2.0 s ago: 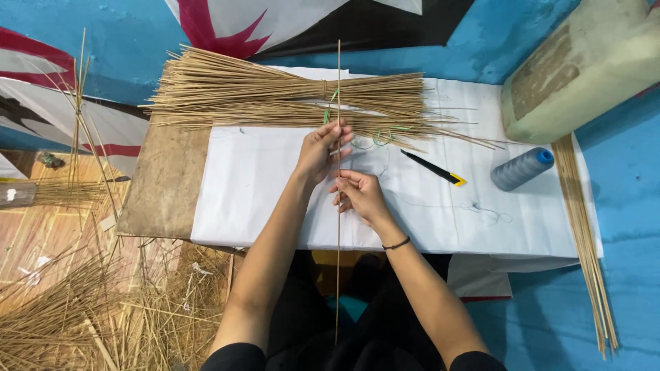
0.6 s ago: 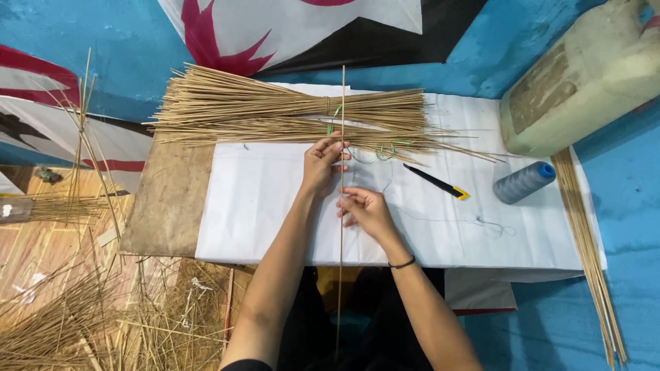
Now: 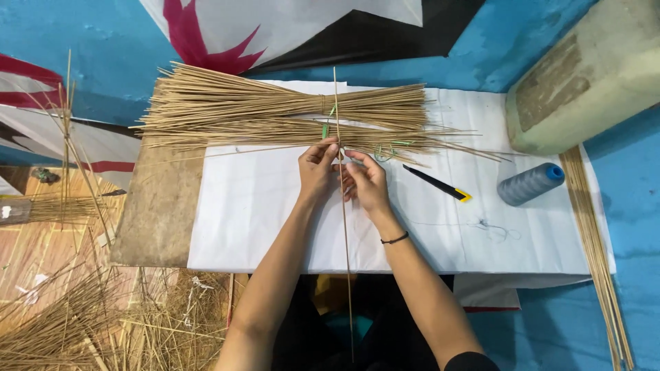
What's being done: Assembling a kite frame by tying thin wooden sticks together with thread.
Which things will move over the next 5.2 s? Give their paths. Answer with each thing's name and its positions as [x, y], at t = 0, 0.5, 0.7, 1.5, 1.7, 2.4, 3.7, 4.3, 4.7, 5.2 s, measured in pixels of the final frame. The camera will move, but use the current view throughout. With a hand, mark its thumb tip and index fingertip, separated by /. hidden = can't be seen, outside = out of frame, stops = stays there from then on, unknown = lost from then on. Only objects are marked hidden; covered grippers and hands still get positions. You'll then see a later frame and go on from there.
left hand: [335, 144]/[334, 138] [339, 146]/[338, 140] [341, 149]/[340, 142] [346, 151]/[344, 143] [345, 151]/[343, 144] [344, 151]/[343, 144] [314, 140]/[313, 133] [313, 141]/[311, 136] [312, 141]/[310, 136] [322, 143]/[318, 143]
right hand: [348, 163]/[347, 152] [343, 145]/[341, 138] [347, 145]/[346, 143] [348, 148]/[348, 144] [350, 149]/[349, 147] [351, 149]/[349, 147] [360, 145]/[357, 142] [374, 141]/[363, 140] stops

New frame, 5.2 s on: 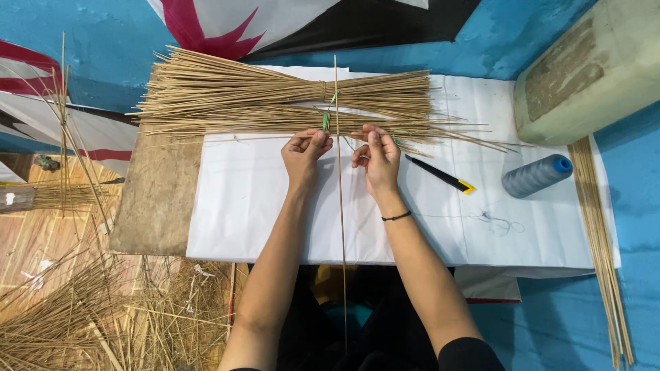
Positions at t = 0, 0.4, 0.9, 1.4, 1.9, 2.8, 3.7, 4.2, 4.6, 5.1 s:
left hand: [321, 132]/[318, 132] [321, 132]/[318, 130] [322, 132]/[322, 132] [323, 133]/[321, 127] [330, 134]/[331, 135] [336, 138]/[338, 142] [336, 136]/[338, 144] [333, 135]/[336, 138] stops
right hand: [373, 131]/[365, 126] [373, 131]/[369, 117] [366, 132]/[359, 131] [367, 133]/[359, 133] [361, 133]/[355, 134] [351, 138]/[346, 138] [351, 137]/[346, 140] [357, 135]/[351, 133] [360, 133]/[352, 134] [346, 138]/[344, 134]

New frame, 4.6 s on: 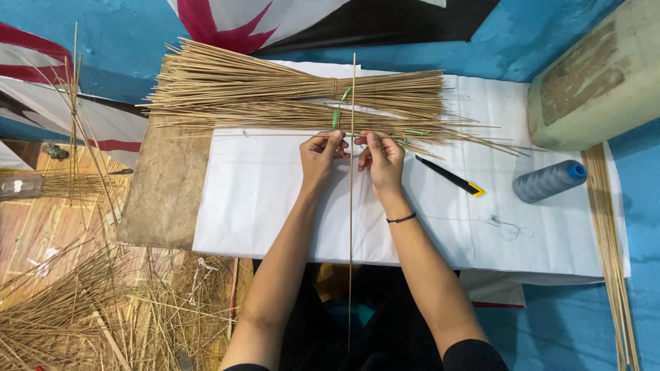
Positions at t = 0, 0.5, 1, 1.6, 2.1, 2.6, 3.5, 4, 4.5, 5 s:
cross-shaped wooden stick kite frame: [353, 137] [352, 138] [354, 139] [353, 139] [355, 139] [349, 136] [354, 140] [311, 81] [328, 173] [324, 184]
thin piece of blue-gray thread: [458, 218] [458, 218] [458, 218] [458, 218] [458, 218] [458, 218] [458, 218] [458, 218] [432, 217] [444, 217]
left hand: [339, 131]/[343, 136] [341, 132]/[344, 136] [343, 134]/[345, 137] [340, 134]/[343, 138] [346, 134]/[349, 138] [336, 131]/[339, 134] [352, 139]/[349, 140] [313, 80]/[313, 61] [322, 180]/[329, 170] [312, 185]/[324, 184]
right hand: [371, 132]/[362, 133] [357, 137]/[355, 132] [359, 139]/[358, 136] [356, 140]/[356, 135] [360, 140]/[358, 137] [381, 131]/[373, 127] [385, 127]/[378, 124] [418, 166]/[417, 157] [403, 168]/[406, 165] [424, 160]/[421, 162]

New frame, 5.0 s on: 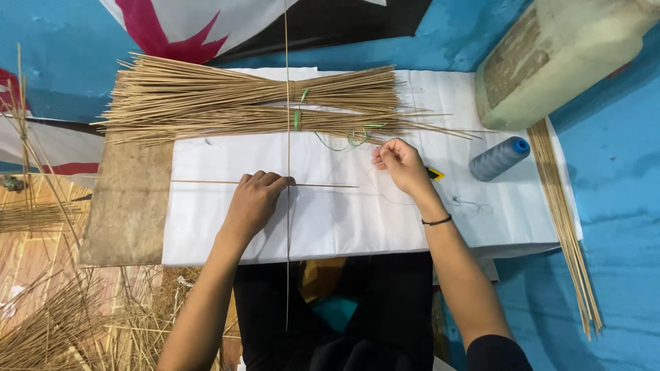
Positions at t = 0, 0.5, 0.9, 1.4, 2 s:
cross-shaped wooden stick kite frame: [289, 184] [289, 198] [287, 203] [290, 208] [290, 208]
thin piece of blue-gray thread: [404, 203] [394, 202] [392, 207] [427, 203] [318, 166]
left hand: [278, 187]/[289, 184] [281, 200]/[286, 202] [278, 204]/[287, 203] [330, 196]/[332, 192] [202, 153]/[205, 155]
right hand: [383, 151]/[380, 154] [367, 170]/[363, 170] [364, 172]/[360, 171] [344, 189]/[343, 192] [419, 179]/[415, 177]

